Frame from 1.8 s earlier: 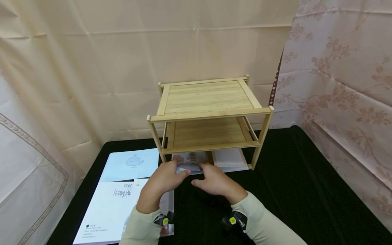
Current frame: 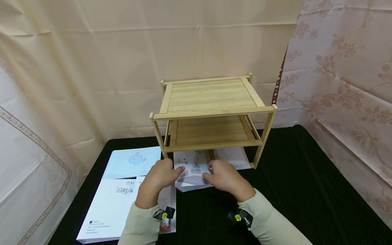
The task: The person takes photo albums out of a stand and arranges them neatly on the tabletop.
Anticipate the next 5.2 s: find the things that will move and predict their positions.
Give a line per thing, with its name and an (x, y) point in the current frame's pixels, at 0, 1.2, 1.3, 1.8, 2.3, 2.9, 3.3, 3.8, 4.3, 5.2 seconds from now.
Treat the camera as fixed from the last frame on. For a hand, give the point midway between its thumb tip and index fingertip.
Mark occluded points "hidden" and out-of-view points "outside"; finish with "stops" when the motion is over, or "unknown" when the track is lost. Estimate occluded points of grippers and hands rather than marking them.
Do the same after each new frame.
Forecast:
white photo album with pink tower illustration: (192, 168) (194, 168) (195, 168) (195, 172) (197, 180) (199, 191) (199, 196) (198, 198) (197, 198) (203, 199)
left hand: (180, 171) (182, 173) (182, 172) (183, 177) (184, 187) (184, 199) (184, 204) (181, 205) (179, 203) (193, 175)
right hand: (205, 173) (207, 173) (207, 171) (209, 175) (212, 182) (214, 193) (214, 198) (214, 200) (215, 199) (223, 181)

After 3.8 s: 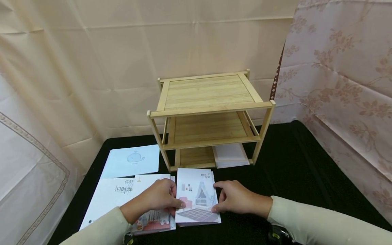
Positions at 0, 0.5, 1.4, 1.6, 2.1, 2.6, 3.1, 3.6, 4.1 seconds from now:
left hand: (181, 203) (178, 201) (192, 173) (197, 171) (209, 161) (210, 154) (217, 158) (221, 161) (222, 164)
right hand: (213, 197) (214, 197) (222, 178) (225, 176) (234, 160) (239, 156) (238, 157) (239, 156) (241, 158)

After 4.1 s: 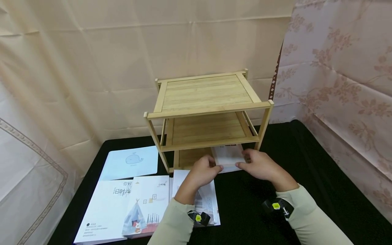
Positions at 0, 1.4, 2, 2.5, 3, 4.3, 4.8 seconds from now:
pale photo album with red characters: (228, 157) (232, 164) (236, 171) (238, 176) (240, 185) (238, 190) (238, 191)
left hand: (221, 165) (215, 161) (221, 167) (221, 169) (222, 179) (222, 188) (223, 188)
right hand: (240, 159) (244, 160) (246, 172) (250, 178) (253, 185) (251, 191) (252, 191)

